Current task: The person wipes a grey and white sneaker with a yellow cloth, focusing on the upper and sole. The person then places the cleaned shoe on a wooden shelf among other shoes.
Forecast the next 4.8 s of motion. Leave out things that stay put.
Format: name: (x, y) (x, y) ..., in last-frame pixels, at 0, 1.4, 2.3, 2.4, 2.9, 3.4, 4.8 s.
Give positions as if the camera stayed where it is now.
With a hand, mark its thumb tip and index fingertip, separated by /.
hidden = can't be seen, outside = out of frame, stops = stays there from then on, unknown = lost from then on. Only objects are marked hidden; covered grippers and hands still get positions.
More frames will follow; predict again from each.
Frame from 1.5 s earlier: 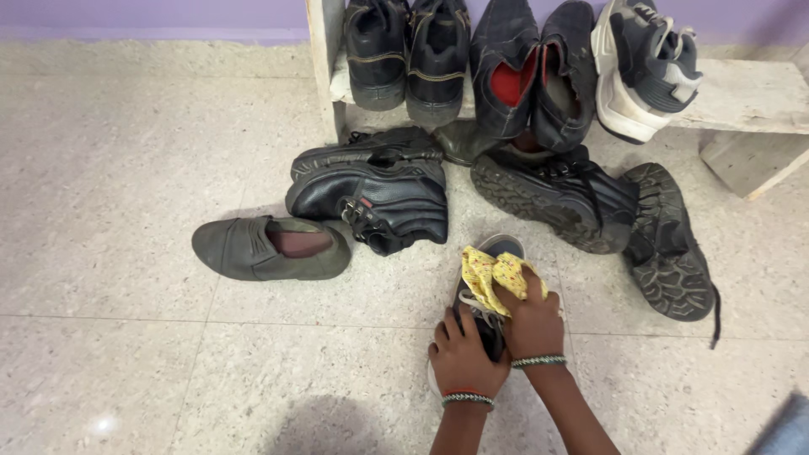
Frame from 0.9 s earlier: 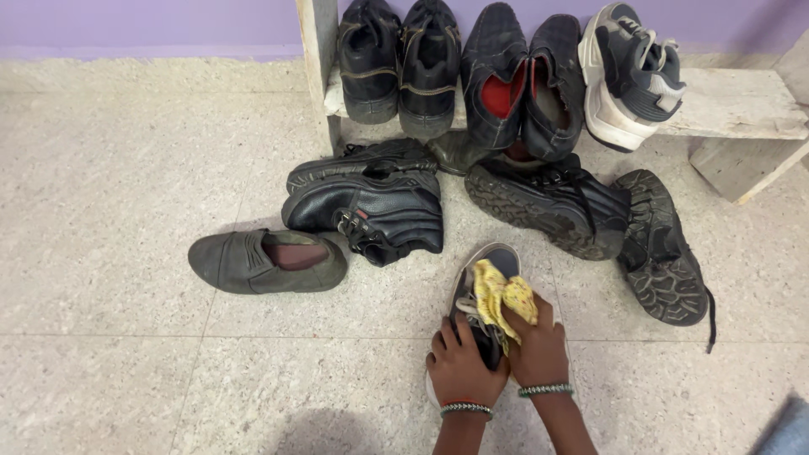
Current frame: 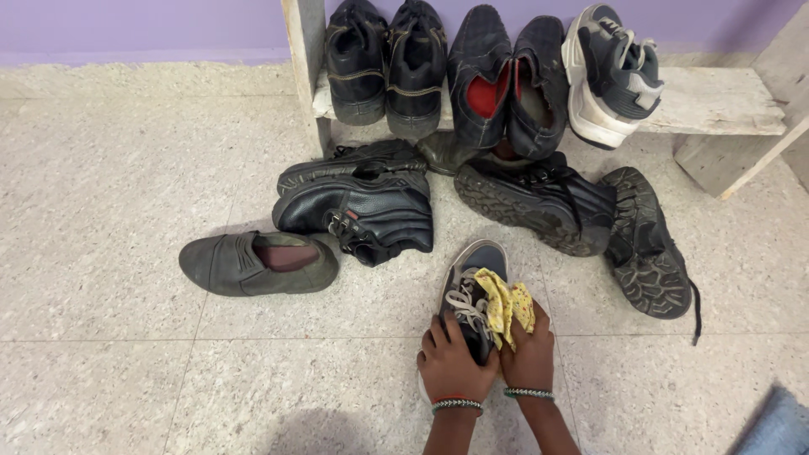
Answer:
yellow patterned cloth: (506, 303) (467, 259) (510, 327) (512, 308) (515, 304) (511, 323) (508, 262)
left hand: (495, 350)/(445, 312) (494, 348)/(446, 307) (484, 337)/(444, 311) stops
right hand: (506, 341)/(509, 316) (488, 288)/(465, 270) (498, 358)/(513, 337) (503, 335)/(519, 316) (502, 334)/(517, 312) (503, 358)/(517, 336) (508, 288)/(512, 266)

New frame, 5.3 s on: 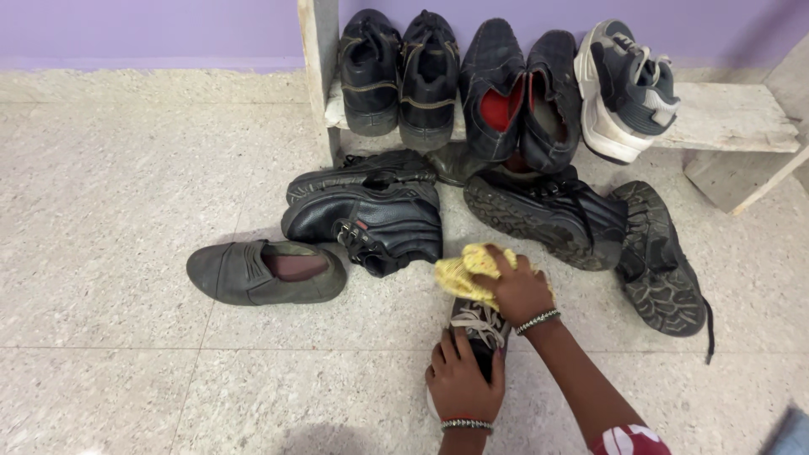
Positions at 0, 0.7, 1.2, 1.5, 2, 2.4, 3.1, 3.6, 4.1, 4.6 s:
yellow patterned cloth: (475, 273) (449, 292) (451, 290) (485, 251) (530, 297) (508, 284) (476, 295) (479, 294) (521, 328) (523, 346)
right hand: (492, 294)/(471, 279) (455, 309)/(451, 313) (462, 298)/(454, 306) (499, 275)/(484, 260) (522, 326)/(530, 303) (517, 319)/(512, 293) (501, 327)/(475, 307) (507, 328)/(483, 302) (517, 366)/(524, 346) (509, 378)/(520, 360)

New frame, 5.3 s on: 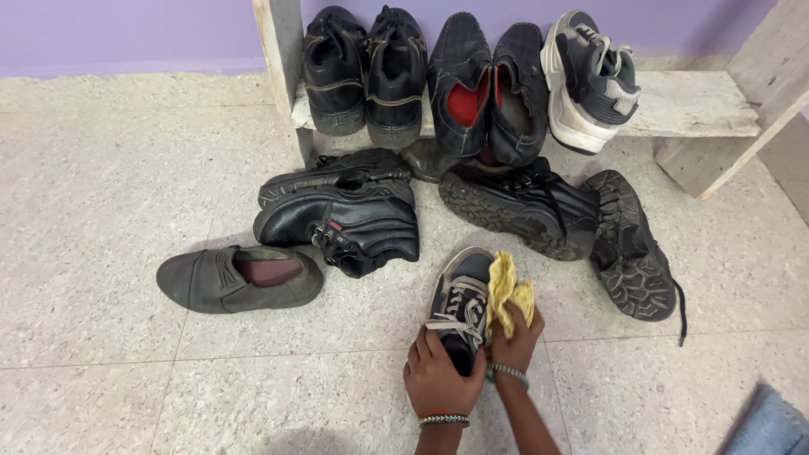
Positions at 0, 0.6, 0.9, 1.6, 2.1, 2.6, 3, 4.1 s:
grey and white sneaker: (456, 324) (457, 324) (456, 329) (478, 343) (482, 354) (495, 359) (497, 349) (507, 348)
yellow patterned cloth: (508, 292) (506, 301) (482, 283) (511, 307) (504, 307) (520, 304) (546, 300) (502, 348)
left hand: (480, 350)/(430, 331) (480, 350)/(429, 330) (481, 353)/(431, 331) (515, 381)/(499, 349) (519, 394)/(506, 358) (536, 408)/(527, 374) (513, 410)/(515, 377) (493, 396)/(440, 338)
right hand: (497, 320)/(507, 303) (497, 333)/(507, 313) (500, 319)/(483, 293) (530, 346)/(506, 324) (512, 344)/(496, 323) (538, 333)/(514, 321) (559, 336)/(531, 309) (493, 387)/(479, 363)

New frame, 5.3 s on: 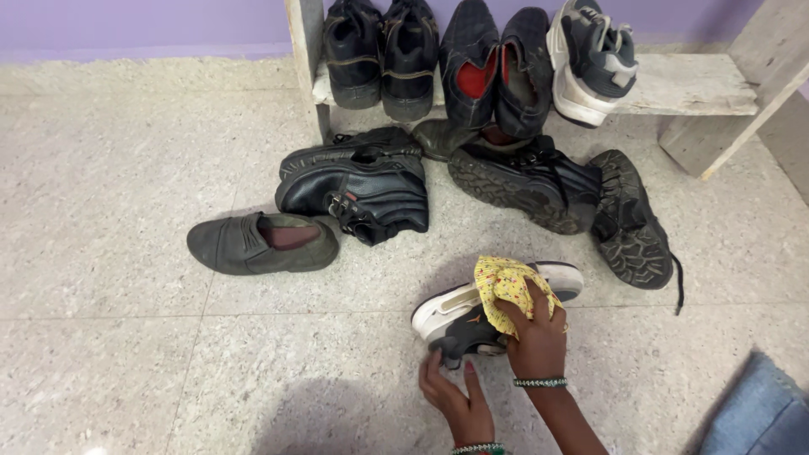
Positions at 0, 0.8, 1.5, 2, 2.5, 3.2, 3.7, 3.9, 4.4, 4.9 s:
grey and white sneaker: (483, 317) (482, 321) (489, 320) (486, 285) (427, 254) (445, 281) (431, 296) (433, 292) (457, 275) (446, 279)
yellow patterned cloth: (512, 289) (511, 291) (551, 282) (555, 284) (503, 278) (527, 301) (496, 323) (497, 332) (490, 306) (475, 300)
left hand: (468, 366)/(435, 354) (426, 359)/(459, 361) (425, 356)/(456, 361) (415, 304)/(425, 294) (459, 267)/(438, 243) (489, 322)/(486, 308) (454, 323)/(464, 315) (447, 327)/(456, 330) (437, 312)/(451, 325) (434, 322)/(446, 336)
right hand: (514, 336)/(497, 303) (514, 327)/(497, 304) (556, 324)/(537, 293) (544, 330)/(539, 293) (489, 308)/(505, 281) (517, 348)/(504, 317) (505, 364)/(480, 334) (496, 382)/(480, 347) (488, 342)/(470, 317) (463, 328)/(450, 309)

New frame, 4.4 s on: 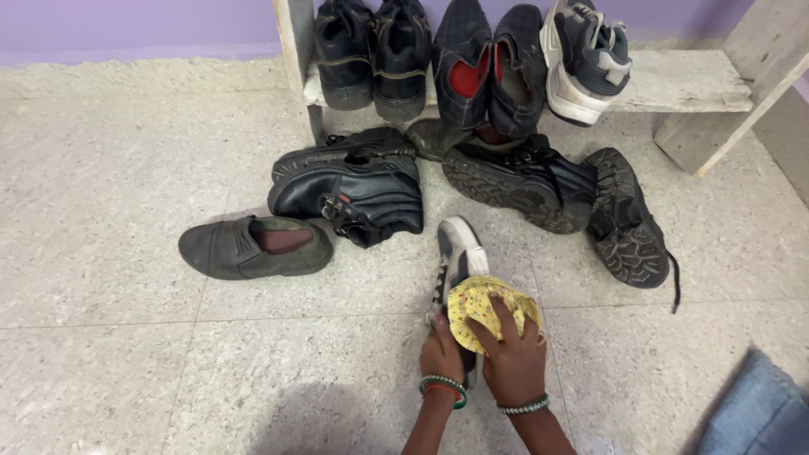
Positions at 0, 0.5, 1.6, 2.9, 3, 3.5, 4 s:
grey and white sneaker: (458, 279) (446, 283) (471, 309) (466, 295) stops
yellow patterned cloth: (490, 311) (475, 305) (494, 300) (506, 312) stops
left hand: (438, 318)/(452, 330) (435, 327)/(447, 341) (443, 310)/(446, 337) (459, 322)/(455, 339) stops
right hand: (489, 347)/(470, 322) (464, 333)/(450, 315) (486, 322)/(467, 302) (494, 340)/(483, 321) (492, 334)/(481, 317) (492, 342)/(492, 333) (491, 343)/(490, 332)

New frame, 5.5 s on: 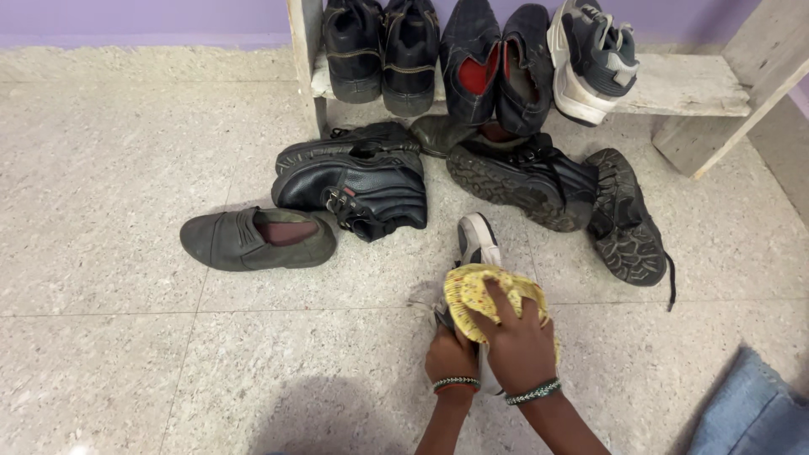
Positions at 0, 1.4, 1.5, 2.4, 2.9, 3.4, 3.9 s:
grey and white sneaker: (468, 291) (472, 303) (461, 294) (435, 317) (443, 317) stops
yellow patterned cloth: (497, 301) (510, 287) (515, 291) (483, 288) (491, 295) (498, 295) (515, 303)
left hand: (463, 320)/(455, 336) (462, 313)/(447, 320) (456, 312)/(435, 317) (456, 335)/(430, 327) stops
right hand: (493, 333)/(472, 313) (514, 331)/(495, 294) (520, 331)/(505, 292) (480, 315)/(477, 279) (498, 327)/(491, 291) (506, 328)/(501, 289) (513, 327)/(525, 299)

